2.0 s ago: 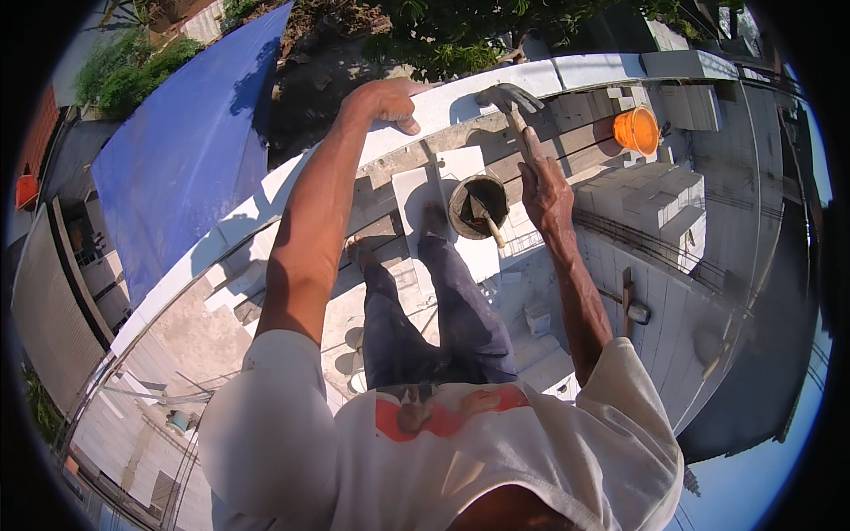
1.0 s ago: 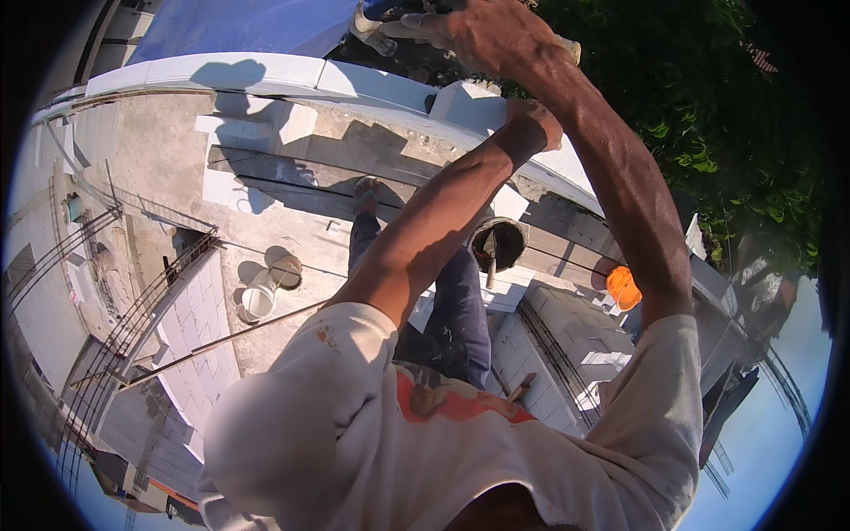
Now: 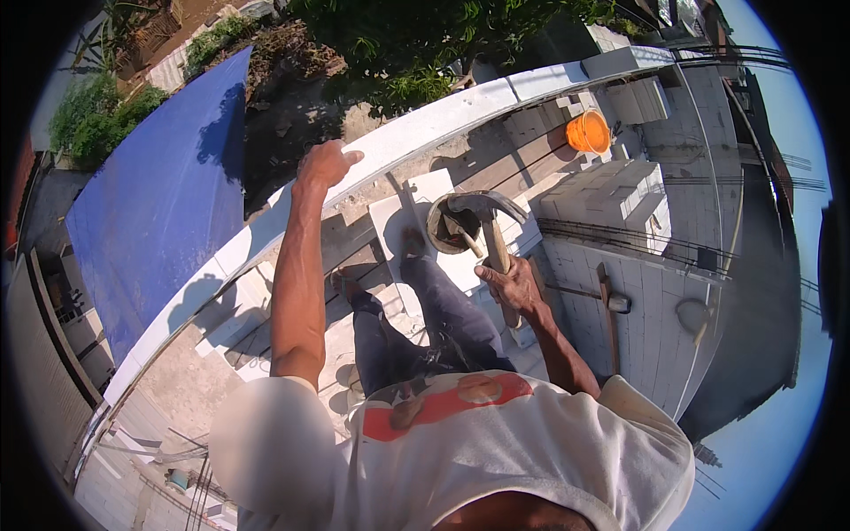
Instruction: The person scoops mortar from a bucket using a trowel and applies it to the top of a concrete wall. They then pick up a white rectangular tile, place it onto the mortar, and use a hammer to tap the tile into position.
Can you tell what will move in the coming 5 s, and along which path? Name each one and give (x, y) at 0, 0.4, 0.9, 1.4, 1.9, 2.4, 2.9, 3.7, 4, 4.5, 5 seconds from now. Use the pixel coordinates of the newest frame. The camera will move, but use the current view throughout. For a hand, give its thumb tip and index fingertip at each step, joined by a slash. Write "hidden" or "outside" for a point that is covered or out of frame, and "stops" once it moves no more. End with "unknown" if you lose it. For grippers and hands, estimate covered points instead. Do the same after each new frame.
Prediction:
claw hammer with wooden handle: (495, 243) (494, 345) (488, 294) (492, 239) (469, 219) stops
mortar-coated bucket: (454, 226) (454, 226) (454, 226) (454, 226) (457, 221) (490, 204) (557, 177) (565, 182) (560, 179) (543, 190) (517, 185)
pointed masonry trowel: (461, 232) (461, 232) (461, 232) (461, 232) (461, 232) (471, 221) (547, 185) (557, 170) (542, 183) (491, 209) (513, 203)
left hand: (360, 156)/(341, 153) (373, 159)/(351, 128) (409, 290)/(402, 295) (390, 266)/(385, 259) (432, 231)/(427, 224) (460, 219)/(454, 205) (508, 179)/(511, 162) (505, 155)/(509, 141) (499, 166)/(503, 156) (497, 166)/(486, 168) (467, 173)/(457, 173)
right hand: (476, 274)/(486, 278) (490, 349)/(478, 354) (486, 307)/(485, 314) (489, 246)/(487, 251) (469, 230)/(470, 229) (486, 243)/(498, 248) (545, 218)/(552, 210) (557, 224)/(567, 200) (538, 232)/(542, 211) (499, 265)/(496, 249) (518, 256)/(512, 256)

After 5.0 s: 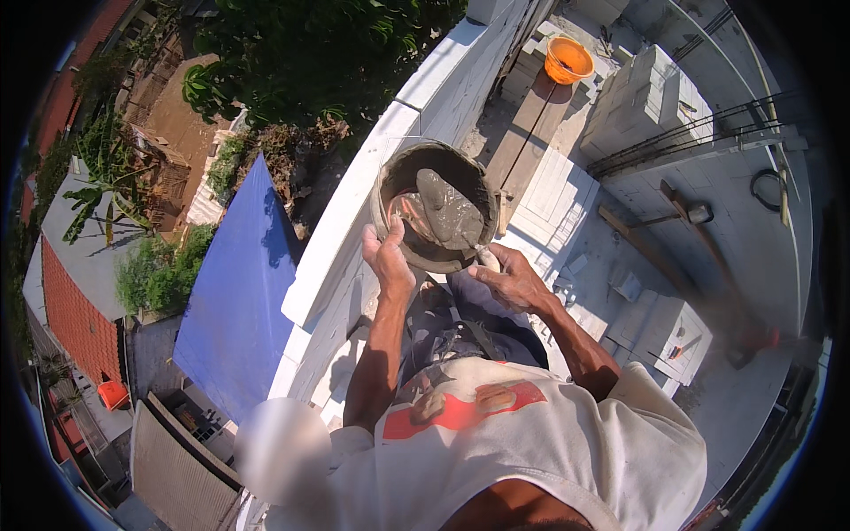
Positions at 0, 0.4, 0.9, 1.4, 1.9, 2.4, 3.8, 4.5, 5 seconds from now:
mortar-coated bucket: (434, 206) (439, 266) (434, 290) (439, 278) (435, 281) (447, 237) (445, 202) (443, 273) (455, 212)
pointed masonry trowel: (454, 216) (474, 72) (453, 39) (475, 56) (466, 64) (494, 115) (442, 229) (432, 83) (479, 195)
left hand: (397, 219)/(392, 222) (414, 276)/(406, 274) (413, 305)/(409, 310) (421, 293)/(415, 295) (418, 295)/(411, 296) (425, 249)/(416, 248) (404, 212)/(400, 212) (418, 285)/(411, 279) (430, 234)/(420, 221)
right hand: (473, 269)/(478, 266) (469, 109)/(473, 116) (469, 57)/(455, 65) (501, 68)/(509, 79) (495, 75)/(504, 85) (527, 164)/(529, 149) (476, 265)/(484, 267) (485, 79)/(471, 73) (533, 223)/(528, 207)

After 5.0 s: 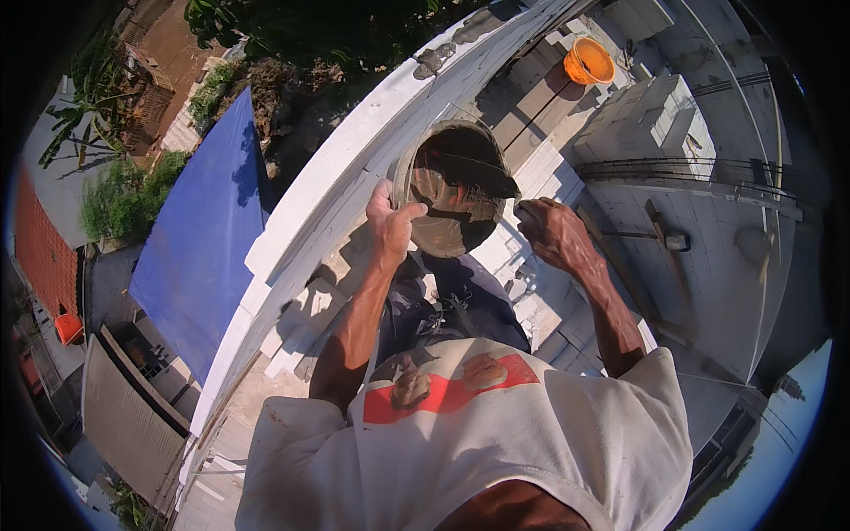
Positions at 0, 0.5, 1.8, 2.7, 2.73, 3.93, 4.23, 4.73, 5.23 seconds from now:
mortar-coated bucket: (449, 189) (479, 178) (475, 205) (415, 253) (415, 254) (422, 246) (422, 233) (426, 222) (468, 181)
pointed masonry trowel: (482, 179) (498, 162) (449, 223) (415, 80) (413, 79) (448, 77) (383, 124) (456, 159) (464, 207)
left hand: (420, 207)/(411, 192) (428, 178)/(422, 164) (425, 208)/(411, 203) (387, 270)/(379, 263) (387, 270)/(380, 264) (395, 259)/(388, 256) (394, 246)/(385, 240) (400, 231)/(392, 224) (440, 180)/(432, 168)
right hand: (530, 220)/(527, 202) (510, 215)/(513, 188) (456, 268)/(452, 277) (474, 76)/(463, 68) (472, 73)/(461, 65) (466, 97)/(472, 112) (409, 136)/(420, 155) (494, 208)/(501, 198) (497, 234)/(500, 223)

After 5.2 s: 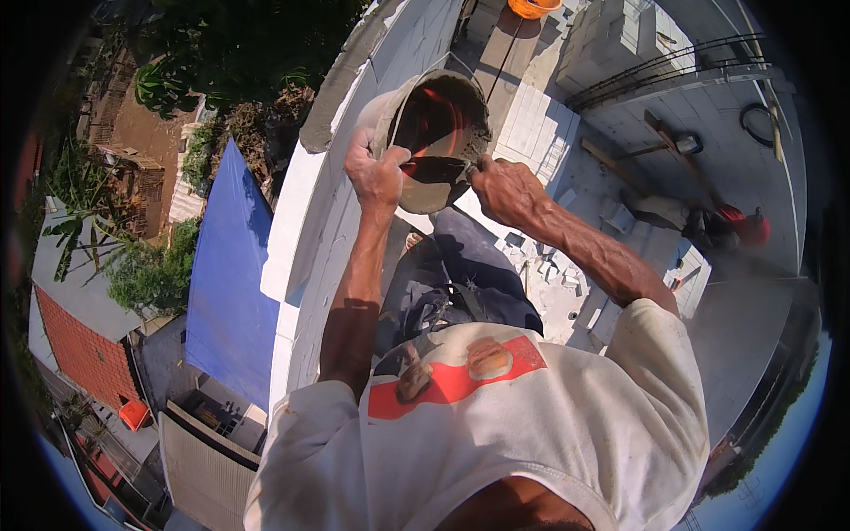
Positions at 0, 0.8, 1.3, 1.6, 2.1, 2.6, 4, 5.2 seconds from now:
mortar-coated bucket: (428, 139) (431, 110) (430, 100) (445, 99) (479, 131) (452, 113) (425, 224) (420, 229)
pointed masonry trowel: (440, 167) (444, 121) (462, 94) (491, 116) (454, 170) (465, 121) outside outside
left hand: (400, 149)/(388, 141) (374, 128)/(361, 115) (390, 130)/(380, 120) (413, 137)/(403, 136) (437, 153)/(419, 145) (422, 138)/(412, 141) (414, 241)/(409, 252) (407, 247)/(399, 262)
right hand: (482, 182)/(482, 171) (480, 156)/(480, 142) (480, 141)/(484, 127) (494, 151)/(499, 142) (469, 202)/(478, 219) (482, 178)/(492, 175) outside outside

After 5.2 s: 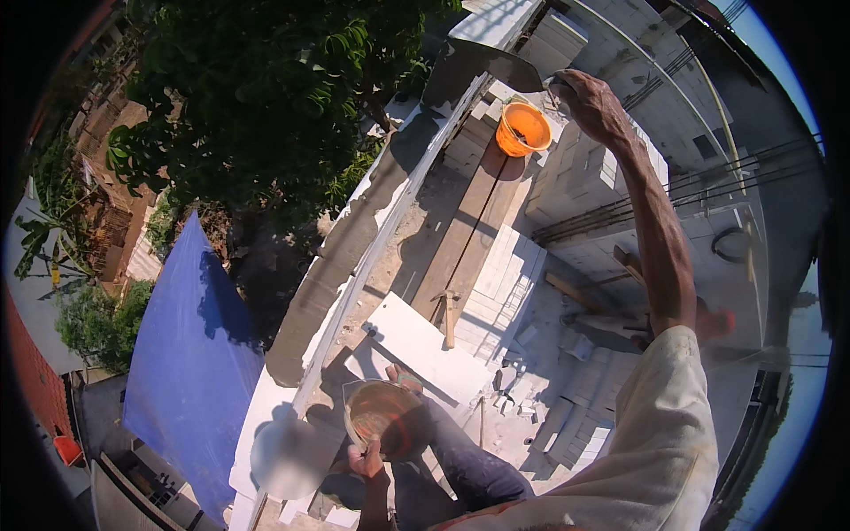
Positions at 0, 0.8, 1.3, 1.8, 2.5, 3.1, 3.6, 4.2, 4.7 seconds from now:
mortar-coated bucket: (388, 421) (397, 404) (386, 397) (449, 393) (478, 443) hidden hidden hidden hidden
pointed masonry trowel: (505, 69) (524, 270) (477, 418) (474, 457) (438, 490) (468, 360) (467, 371) (493, 395) (508, 381)
white rectangular block: (426, 349) (426, 349) (426, 349) (426, 349) (426, 349) (426, 349) (426, 349) (421, 348) (420, 367)
left hand: (374, 438)/(366, 451) (382, 428)/(375, 422) (378, 427)/(369, 418) (443, 413)/(433, 410) (478, 448)/(470, 436) (356, 356)/(350, 355) (351, 336)/(345, 336) (368, 313)/(358, 316) (373, 340)/(349, 343)
right hand: (559, 85)/(556, 80) (534, 309)/(544, 308) (482, 438)/(486, 443) (463, 479)/(469, 482) (443, 499)/(443, 503) (462, 386)/(463, 387) (460, 393)/(462, 396) (478, 394)/(475, 401) (494, 395)/(496, 400)

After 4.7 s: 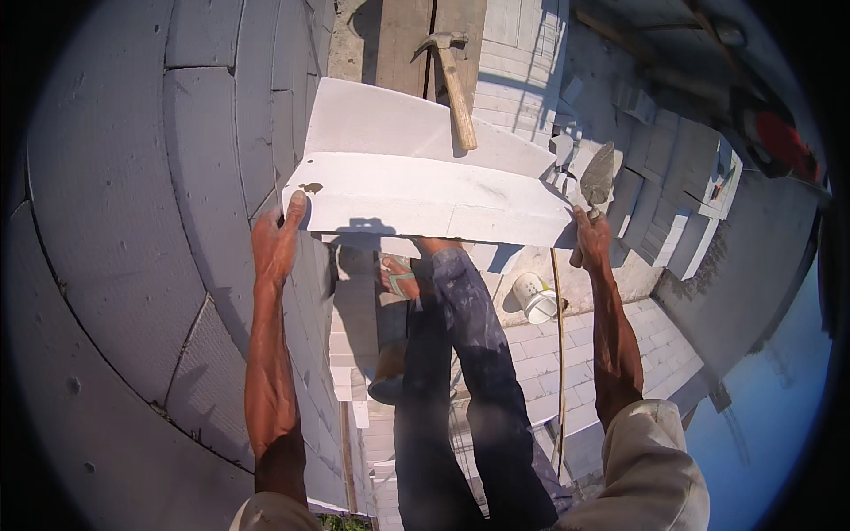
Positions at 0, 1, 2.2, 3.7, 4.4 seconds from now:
pointed masonry trowel: (598, 179) (509, 212) hidden hidden hidden
white rectangular block: (432, 199) outside hidden hidden hidden
left hand: (307, 197)/(285, 215) (376, 300)/(375, 276) unknown
right hand: (579, 208)/(584, 215) (559, 255)/(554, 230) unknown

